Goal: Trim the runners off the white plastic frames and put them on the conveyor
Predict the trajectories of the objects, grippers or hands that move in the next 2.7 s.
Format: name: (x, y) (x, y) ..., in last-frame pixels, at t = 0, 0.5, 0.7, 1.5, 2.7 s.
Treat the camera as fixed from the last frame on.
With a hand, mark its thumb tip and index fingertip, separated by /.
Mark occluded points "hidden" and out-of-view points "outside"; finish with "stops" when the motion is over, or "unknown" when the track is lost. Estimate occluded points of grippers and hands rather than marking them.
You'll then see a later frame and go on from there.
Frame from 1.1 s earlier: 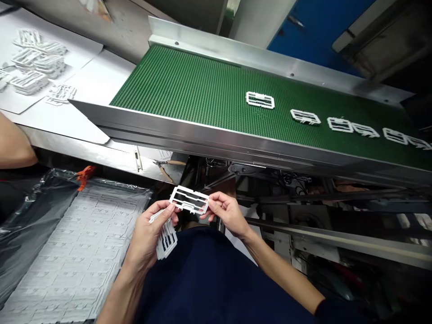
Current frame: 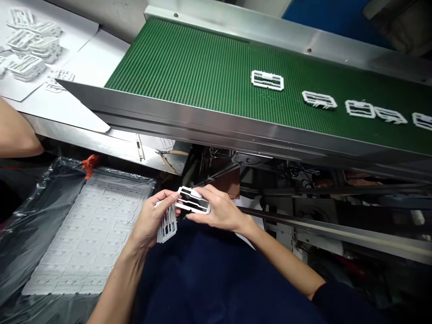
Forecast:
white plastic frame: (193, 201) (191, 196) (192, 194) (189, 197) (185, 214)
stack of white plastic frames: (166, 223) (166, 221) (167, 219) (165, 223) (161, 211)
left hand: (180, 194)/(180, 200) (177, 191)/(176, 196) (177, 192)/(177, 195) (177, 194)/(175, 198) (178, 205)/(179, 209)
right hand: (192, 220)/(191, 192) (204, 220)/(204, 187) (205, 218)/(205, 186) (190, 214)/(192, 188) (185, 233)/(184, 211)

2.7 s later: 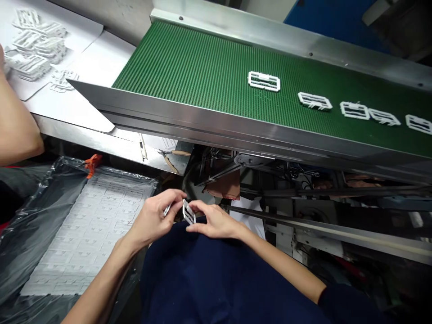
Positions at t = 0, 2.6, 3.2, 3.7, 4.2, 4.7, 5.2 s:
white plastic frame: (189, 213) hidden (189, 239) (186, 241) (193, 242) (190, 238) (173, 231)
stack of white plastic frames: (166, 210) hidden (178, 218) (170, 224) (178, 226) (180, 223) (166, 235)
wooden-handled cutting pliers: (169, 157) outside (222, 225) (203, 220) (209, 220) (220, 207) (204, 207)
right hand: (189, 232)/(187, 210) outside (233, 236)/(226, 217) (214, 224)/(210, 213) (219, 220)/(222, 217) (220, 216)/(225, 214) (211, 214)/(210, 205)

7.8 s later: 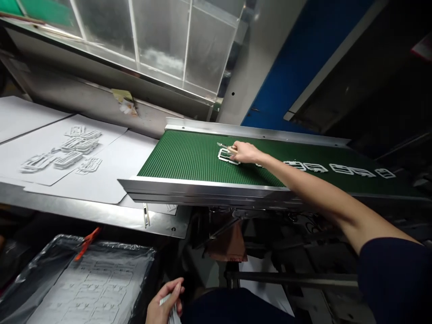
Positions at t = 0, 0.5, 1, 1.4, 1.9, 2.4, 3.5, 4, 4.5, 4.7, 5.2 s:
stack of white plastic frames: (175, 298) (170, 285) outside (178, 323) outside outside outside outside outside outside outside
wooden-handled cutting pliers: (227, 148) (209, 237) (210, 251) (211, 247) (204, 247) (203, 247) (207, 249) (207, 248) (207, 247) (207, 248) (206, 253)
white plastic frame: (228, 156) (201, 264) (191, 284) (197, 287) (197, 285) (197, 286) (170, 282) (170, 281) (172, 281) (173, 282) (177, 283)
right hand: (231, 157)/(234, 152) (203, 261)/(210, 252) (202, 267)/(208, 268) (203, 265)/(208, 261) (197, 268)/(201, 261) (197, 269)/(201, 261) (196, 281)/(200, 266) (197, 281)/(201, 265) (198, 281)/(200, 264) (196, 283)/(200, 265) (195, 290)/(199, 270)

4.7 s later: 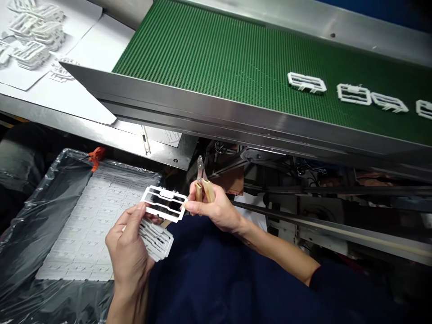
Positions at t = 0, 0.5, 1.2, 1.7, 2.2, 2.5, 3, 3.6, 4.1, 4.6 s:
stack of white plastic frames: (156, 239) (163, 237) (167, 237) (161, 244) (160, 246) (163, 246) (144, 223) (154, 239) (157, 241) (160, 240)
wooden-handled cutting pliers: (203, 181) (201, 185) (200, 188) (190, 187) (191, 187) (191, 189) (190, 201) (197, 220) (202, 228) (203, 230)
white plastic frame: (164, 203) (169, 205) (172, 205) (180, 210) (180, 210) (181, 208) (183, 229) (181, 255) (183, 261) (185, 261)
left hand: (148, 204)/(150, 207) (160, 204)/(162, 206) (161, 204)/(163, 206) (164, 210)/(165, 210) (166, 212)/(163, 208) (170, 213)/(167, 211) (169, 218)/(168, 224) (176, 233)/(178, 241) (180, 233)/(178, 243) (182, 232)/(179, 243)
right hand: (185, 211)/(193, 195) (183, 216)/(191, 199) (187, 215)/(194, 201) (185, 201)/(190, 195) (186, 201)/(191, 197) (186, 201)/(189, 198) (185, 220)/(189, 215) (194, 239)/(192, 228) (217, 229)/(213, 222) (223, 229)/(222, 222)

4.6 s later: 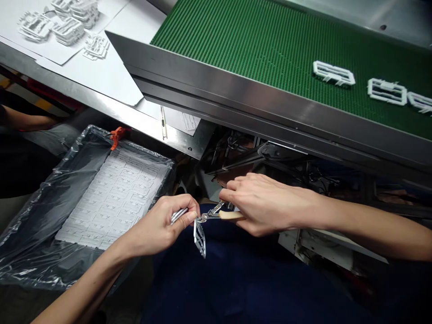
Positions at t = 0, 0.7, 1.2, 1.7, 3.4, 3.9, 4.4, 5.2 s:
stack of white plastic frames: (178, 215) (182, 212) (189, 224) (192, 224) hidden hidden (244, 172) (228, 200)
wooden-handled cutting pliers: (219, 212) (220, 209) (230, 194) (225, 198) (340, 45) (353, 101) (369, 176) (313, 172)
white plastic frame: (200, 238) (201, 234) (193, 219) (197, 222) hidden hidden hidden hidden
white plastic frame: (333, 73) (333, 73) (333, 73) (333, 73) (326, 61) (294, 110) (264, 157) (254, 168)
left hand: (199, 211)/(194, 221) (204, 206)/(200, 214) (191, 191)/(208, 195) (195, 193)/(211, 207) unknown
right hand: (239, 215)/(237, 208) (233, 210)/(244, 209) (238, 201)/(234, 191) (236, 204)/(232, 196) (335, 69)/(349, 53) unknown

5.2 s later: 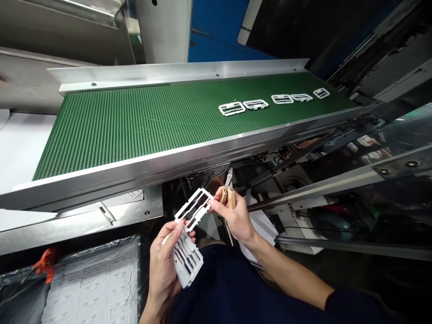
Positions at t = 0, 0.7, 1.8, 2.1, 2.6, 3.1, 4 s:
stack of white plastic frames: (186, 258) (180, 263) (171, 262) (176, 247) (173, 267) (178, 270) (181, 268)
wooden-handled cutting pliers: (228, 190) (228, 192) (208, 216) (206, 231) (203, 241) (215, 254) (216, 256)
white plastic frame: (195, 210) (202, 222) (206, 247) (206, 261) (202, 281) (205, 290) (207, 293)
left hand: (186, 225)/(184, 224) (185, 223)/(186, 221) (190, 230)/(189, 230) (195, 244)/(190, 254) (195, 260)/(194, 272) (198, 267)/(194, 282) (199, 264)/(194, 277)
right hand: (212, 202)/(218, 198) (215, 204)/(219, 199) (203, 236)/(206, 228) (202, 250)/(203, 243) (199, 272)/(199, 254) (231, 250)/(225, 247) (233, 245)/(236, 247)

